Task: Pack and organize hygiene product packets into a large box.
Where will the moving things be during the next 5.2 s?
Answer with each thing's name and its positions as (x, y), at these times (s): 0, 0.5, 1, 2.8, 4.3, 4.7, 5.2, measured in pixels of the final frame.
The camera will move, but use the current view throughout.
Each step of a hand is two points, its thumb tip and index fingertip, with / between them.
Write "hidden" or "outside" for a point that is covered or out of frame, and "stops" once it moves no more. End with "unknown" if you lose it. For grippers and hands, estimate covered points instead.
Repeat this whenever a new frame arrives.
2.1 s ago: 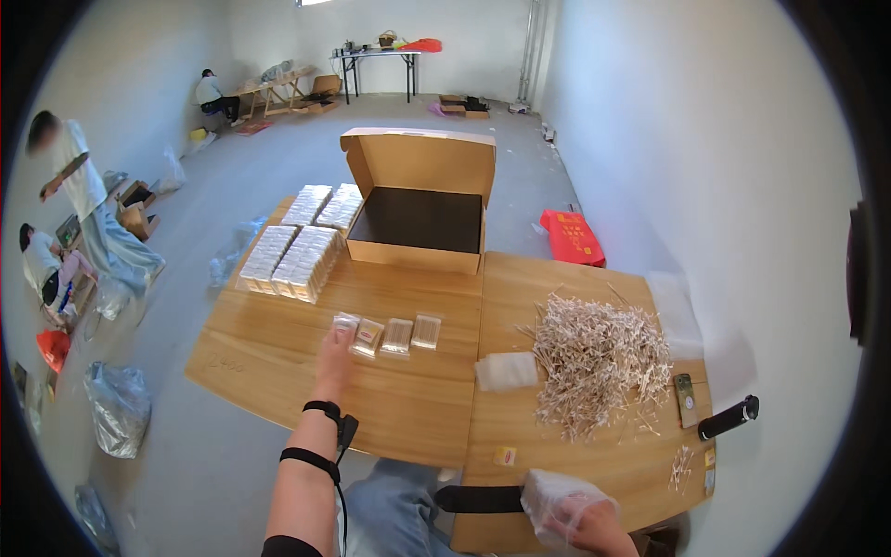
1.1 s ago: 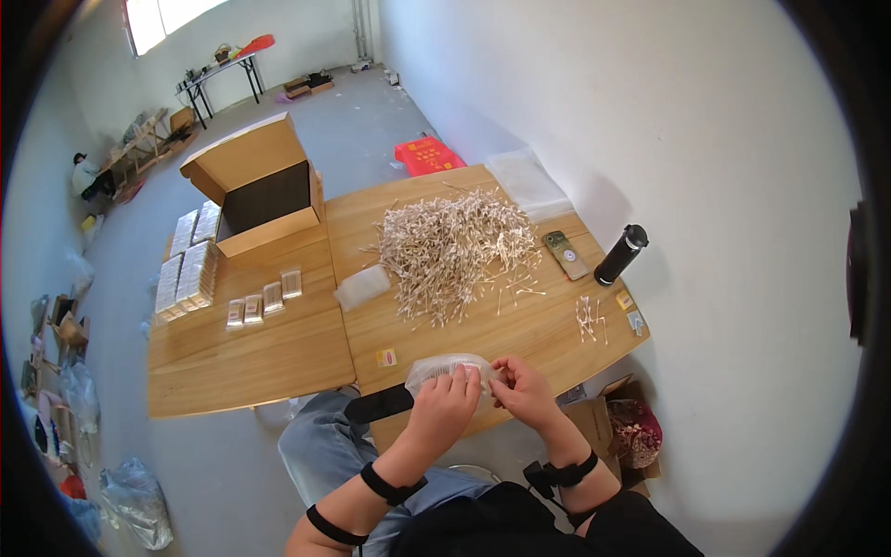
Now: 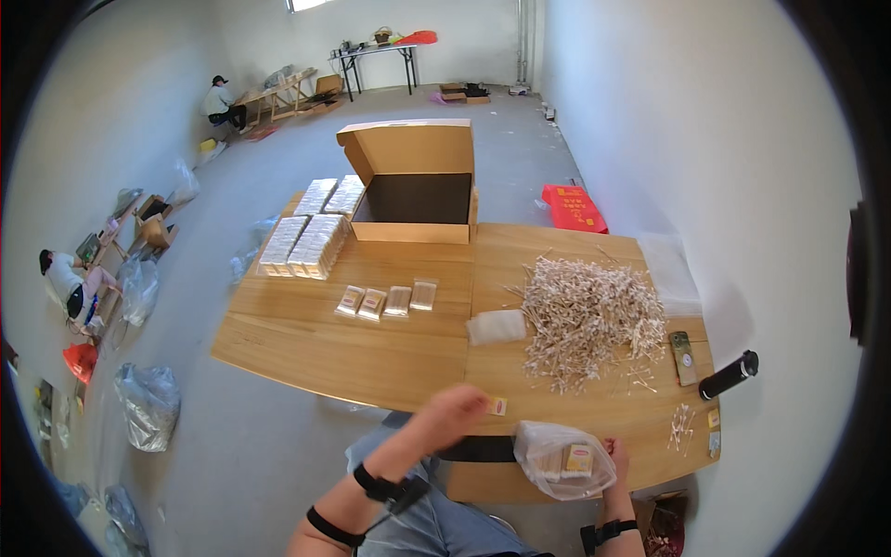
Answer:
large clear plastic bag: (564, 461) (567, 479) (566, 483) (556, 457) (533, 434) (524, 436) (550, 454)
small cotton swab packet: (349, 301) (341, 300) (349, 340) (444, 369) (449, 357) (447, 346) (563, 512)
small cotton swab packet: (372, 304) (366, 304) (373, 347) (557, 473) hidden hidden hidden
left hand: (483, 408)/(484, 403) (388, 311)/(372, 289) (378, 367)/(369, 342) (526, 461)/(510, 434) (456, 372)/(455, 341) (448, 357)/(447, 347) (577, 471)/(582, 460)
right hand: (602, 442)/(605, 443) (595, 453)/(600, 452) (592, 445)/(597, 443) (569, 475)/(565, 455) (550, 472)/(570, 465) (552, 472)/(569, 466) (590, 478)/(603, 442)

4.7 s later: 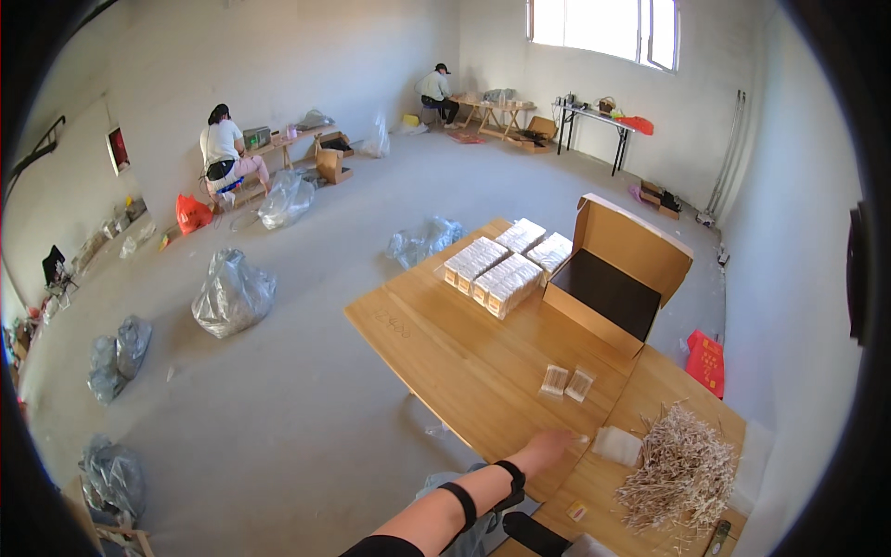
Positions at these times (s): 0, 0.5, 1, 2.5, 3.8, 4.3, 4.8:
large clear plastic bag: (590, 549) outside outside outside stops
small cotton swab packet: (578, 441) outside outside hidden hidden hidden hidden
small cotton swab packet: (554, 380) (554, 380) (554, 380) (554, 380) (541, 437) (549, 458) (549, 458)
small cotton swab packet: (579, 384) (579, 384) (579, 384) (579, 384) (573, 439) (592, 443) outside
left hand: (565, 449)/(569, 440) outside outside outside/(621, 554) (561, 457)/(568, 432) (588, 453)/(588, 423) outside
right hand: outside outside outside outside outside (601, 556)/(618, 550) outside

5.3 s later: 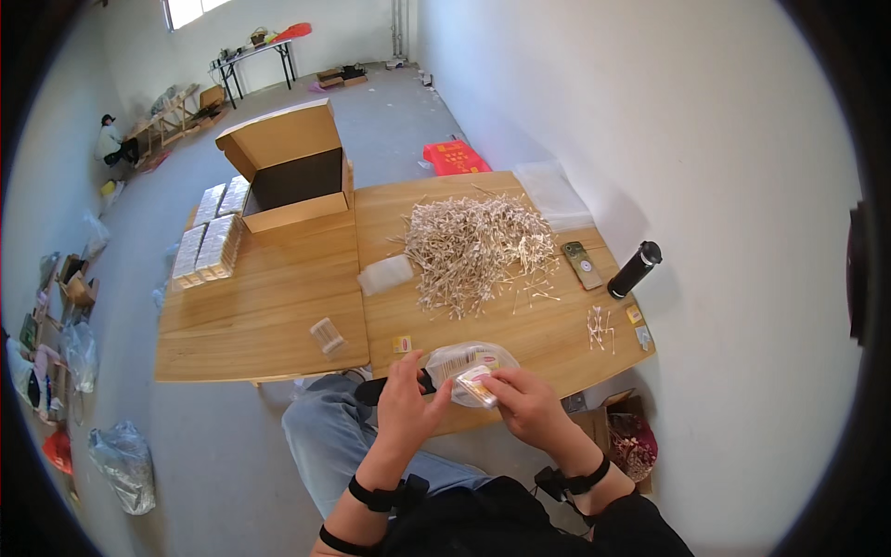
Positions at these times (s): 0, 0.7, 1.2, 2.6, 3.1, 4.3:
small cotton swab packet: (327, 334) (327, 334) (327, 334) (475, 363) (472, 366) hidden
small cotton swab packet: (480, 384) (442, 370) hidden hidden hidden hidden
left hand: (447, 387)/(421, 354) (442, 389)/(431, 365) (435, 375)/(426, 352) (477, 379)/(480, 357) (483, 394)/(494, 372) (458, 406)/(457, 398)
right hand: (501, 398)/(487, 379) (446, 399)/(447, 384) (451, 396)/(453, 383) (503, 369)/(507, 357) (502, 363)/(503, 355) (515, 362)/(514, 353)

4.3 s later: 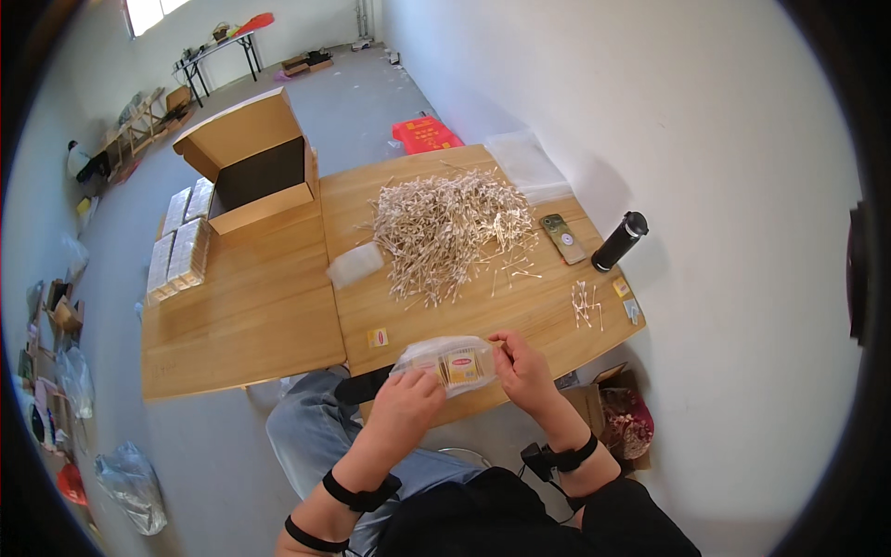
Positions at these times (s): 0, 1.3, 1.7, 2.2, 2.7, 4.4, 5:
large clear plastic bag: (445, 366) (467, 323) (464, 356) (458, 359) (456, 360) (444, 365) (441, 364)
left hand: (439, 401)/(437, 394) (420, 346)/(432, 340) (427, 367)/(421, 359) (468, 367)/(450, 335) (457, 369)/(446, 341) (401, 363)/(386, 343) (446, 368)/(434, 338)
right hand: (497, 351)/(496, 340) (496, 286)/(501, 291) (504, 330)/(497, 335) (501, 334)/(506, 319) (462, 363)/(463, 333) (488, 331)/(478, 337) (481, 336)/(476, 340)

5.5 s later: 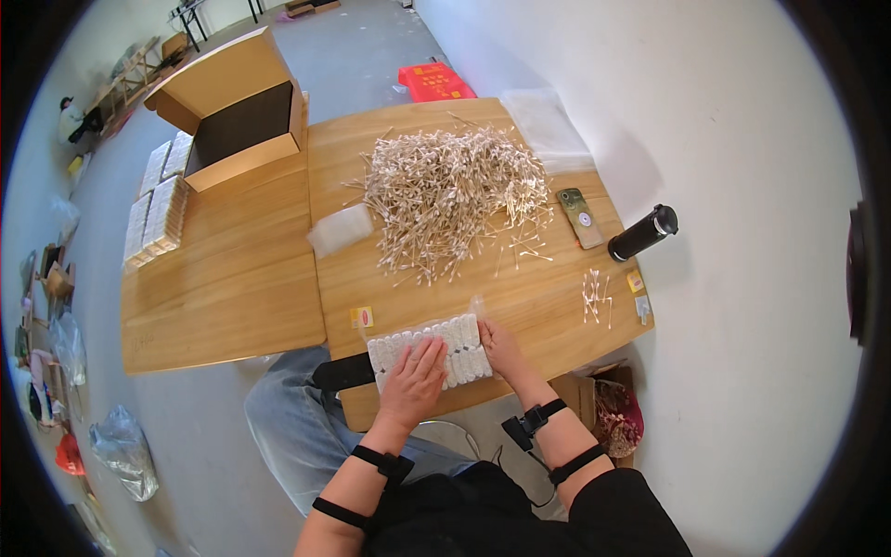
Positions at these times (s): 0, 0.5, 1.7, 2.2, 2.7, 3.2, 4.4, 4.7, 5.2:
left hand: (444, 374)/(438, 342) (440, 377)/(439, 346) (375, 358)/(360, 336) (394, 367)/(378, 343) (380, 362)/(373, 345) (418, 376)/(400, 342) (439, 389)/(428, 356) (438, 377)/(429, 346) (440, 377)/(431, 343)

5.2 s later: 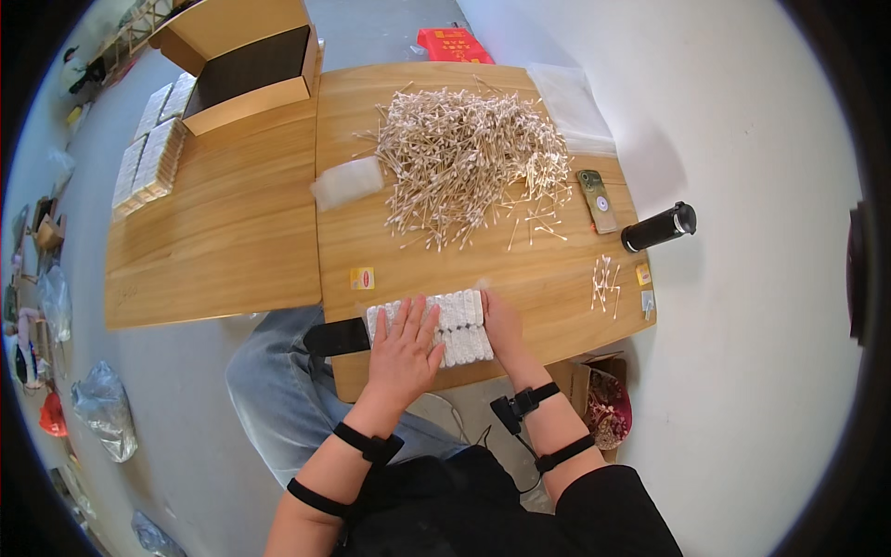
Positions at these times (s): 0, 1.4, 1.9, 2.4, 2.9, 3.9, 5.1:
large clear plastic bag: (429, 330) (418, 341) (418, 339) (420, 334) (413, 367) (427, 380) (422, 381)
left hand: (440, 350)/(435, 313) (379, 333)/(357, 306) (373, 331)/(360, 316) (361, 335)/(360, 321) (374, 359)/(355, 307) (375, 382)/(371, 362) (412, 368)/(414, 339)
right hand: (479, 293)/(477, 302) (470, 299)/(471, 307) (469, 294)/(475, 300) (465, 284)/(470, 285) (397, 351)/(397, 344) (489, 389)/(497, 383) (444, 378)/(445, 353)

